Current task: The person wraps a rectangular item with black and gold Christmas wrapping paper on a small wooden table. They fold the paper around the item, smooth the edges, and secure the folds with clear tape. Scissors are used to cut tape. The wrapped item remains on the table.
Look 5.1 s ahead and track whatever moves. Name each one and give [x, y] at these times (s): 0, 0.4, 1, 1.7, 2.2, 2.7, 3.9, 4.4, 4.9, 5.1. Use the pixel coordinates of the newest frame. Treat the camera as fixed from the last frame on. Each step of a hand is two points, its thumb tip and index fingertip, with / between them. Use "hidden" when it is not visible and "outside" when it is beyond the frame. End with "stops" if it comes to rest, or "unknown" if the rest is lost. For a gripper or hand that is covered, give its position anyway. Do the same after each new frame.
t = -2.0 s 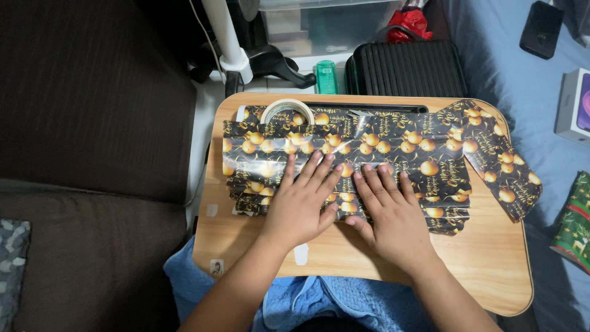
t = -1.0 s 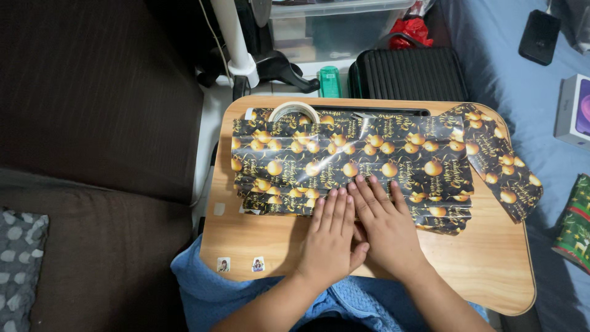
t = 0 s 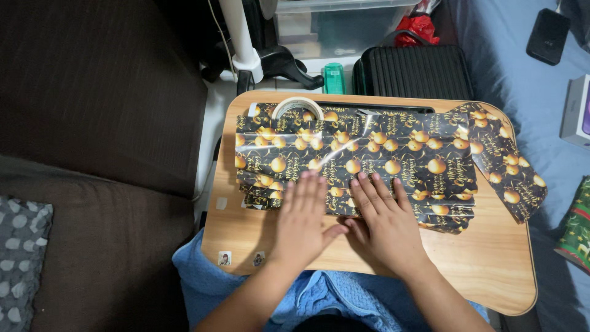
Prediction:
pleated black and gold wrapping paper: [356, 169] [355, 168] [351, 170] [352, 170] [352, 170] [353, 168] [350, 168] [343, 162] stops
left hand: [348, 227]/[318, 176] [320, 218]/[285, 178] [309, 217]/[278, 179] [308, 217]/[275, 180] [309, 217]/[275, 180] [387, 169]/[390, 129] [338, 153]/[344, 120] [343, 152]/[349, 118] [372, 210]/[371, 174] [339, 215]/[329, 177]
right hand: [348, 220]/[356, 180] [360, 220]/[378, 180] [396, 229]/[421, 192] [396, 230]/[422, 193] [397, 230]/[421, 193] [397, 229]/[420, 194] [329, 220]/[347, 177] [441, 221]/[467, 195] [397, 220]/[416, 191] [408, 225]/[433, 194]

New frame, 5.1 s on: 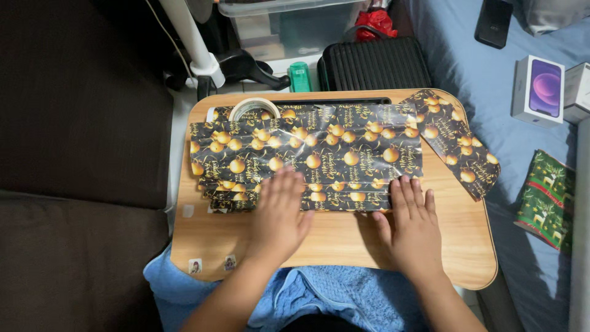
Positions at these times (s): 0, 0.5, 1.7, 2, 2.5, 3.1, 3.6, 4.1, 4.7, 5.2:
pleated black and gold wrapping paper: [307, 160] [321, 164] [322, 162] [325, 169] [322, 162] [314, 160] [314, 161] [316, 165] [316, 162] [316, 159]
left hand: [310, 209]/[296, 173] [282, 224]/[263, 192] [230, 175]/[209, 156] [311, 199]/[298, 177] [303, 203]/[282, 164] [319, 197]/[314, 164] [281, 194]/[273, 161] [328, 207]/[320, 181] [326, 205]/[314, 173] [333, 204]/[316, 171]
right hand: [377, 214]/[397, 181] [335, 208]/[356, 172] [287, 212]/[294, 172] [303, 202]/[300, 169] [306, 206]/[313, 169] [333, 199]/[342, 166] [374, 194]/[385, 163] [335, 204]/[334, 176] [336, 199]/[333, 171] [337, 199]/[333, 170]

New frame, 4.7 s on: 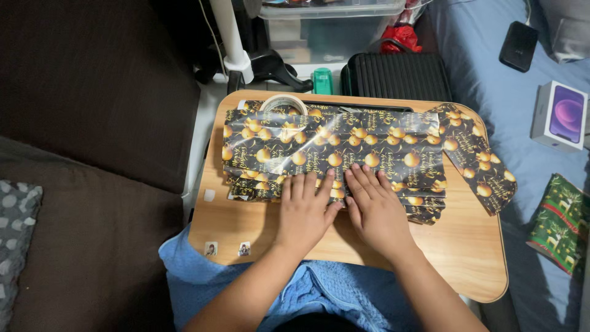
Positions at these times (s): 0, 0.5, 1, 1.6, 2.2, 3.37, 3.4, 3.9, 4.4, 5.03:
pleated black and gold wrapping paper: [333, 160] [334, 157] [336, 161] [340, 163] [328, 174] [335, 167] [335, 168] [331, 184] [331, 195] [329, 194]
left hand: [339, 203]/[330, 171] [346, 202]/[332, 168] [349, 206]/[330, 170] [352, 204]/[334, 173] [346, 198]/[331, 177] [344, 201]/[334, 176] [343, 201]/[334, 175] [339, 201]/[333, 178] [340, 207]/[336, 181] [343, 211]/[335, 178]
right hand: [350, 198]/[349, 170] [350, 198]/[349, 169] [363, 145]/[355, 114] [347, 131]/[346, 118] [354, 190]/[352, 178] [333, 132]/[332, 118] [331, 130]/[329, 118] [346, 173]/[345, 171] [329, 212]/[334, 194] [312, 201]/[309, 172]

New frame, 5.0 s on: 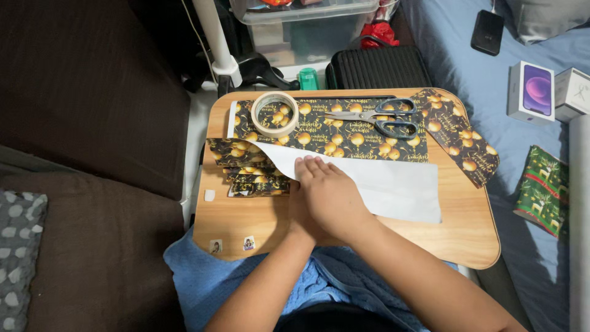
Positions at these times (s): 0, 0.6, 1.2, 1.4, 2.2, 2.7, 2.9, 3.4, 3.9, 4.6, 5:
pleated black and gold wrapping paper: [324, 180] [330, 158] [326, 159] [331, 169] [330, 175] [332, 166] [333, 165] [331, 169] [329, 175] [329, 177] [326, 183]
left hand: [339, 196]/[329, 165] [338, 188]/[328, 160] [345, 186]/[339, 156] [346, 184]/[335, 160] [313, 191]/[286, 171] [346, 190]/[328, 162] [346, 189]/[328, 162] [347, 191]/[329, 172] [343, 189]/[334, 169] [336, 195]/[332, 166] [320, 198]/[317, 176]
right hand: [309, 186]/[304, 159] [354, 125]/[349, 118] [347, 146]/[346, 141] [344, 186]/[344, 179] [362, 199]/[349, 177] [370, 160]/[369, 155] [372, 159]/[368, 152] [366, 173]/[366, 166] [368, 198]/[361, 184] [304, 181]/[309, 158] [306, 196]/[314, 159]

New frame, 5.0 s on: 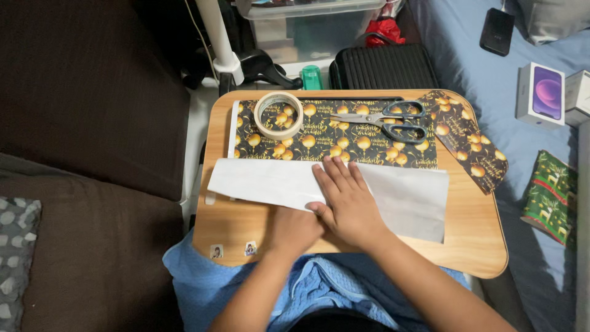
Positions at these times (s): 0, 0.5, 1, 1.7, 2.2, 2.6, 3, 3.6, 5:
left hand: [323, 206]/[320, 182] [285, 190]/[277, 163] [314, 185]/[309, 152] [318, 187]/[310, 151] [318, 187]/[310, 151] [317, 187]/[310, 151] [316, 187]/[309, 151] [313, 186]/[294, 148] [323, 207]/[311, 168]
right hand: [310, 205]/[318, 166] [309, 208]/[319, 169] [354, 203]/[369, 164] [440, 174]/[450, 156] [428, 172]/[436, 157] [392, 194]/[390, 158] [350, 208]/[357, 173] [360, 207]/[374, 173] [358, 209]/[374, 173]

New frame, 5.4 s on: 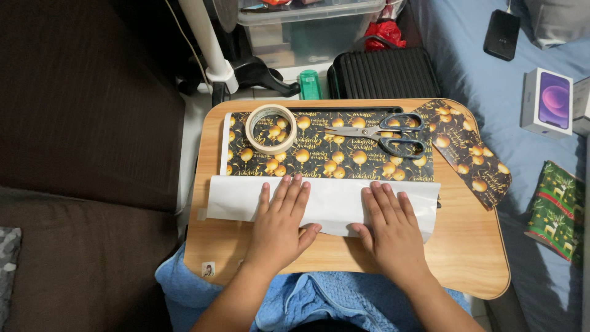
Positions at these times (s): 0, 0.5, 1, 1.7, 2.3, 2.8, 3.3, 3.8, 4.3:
left hand: [319, 225]/[304, 184] [341, 219]/[327, 181] [332, 216]/[321, 181] [340, 216]/[328, 180] [343, 214]/[331, 178] [346, 216]/[333, 179] [245, 197]/[231, 171] [231, 170]/[233, 175] [229, 172]/[232, 170]
right hand: [355, 226]/[370, 189] [346, 212]/[348, 182] [346, 209]/[347, 181] [422, 220]/[431, 218] [421, 219]/[421, 226] [415, 218]/[437, 202] [309, 217]/[305, 184] [299, 226]/[296, 188] [298, 231]/[297, 190]

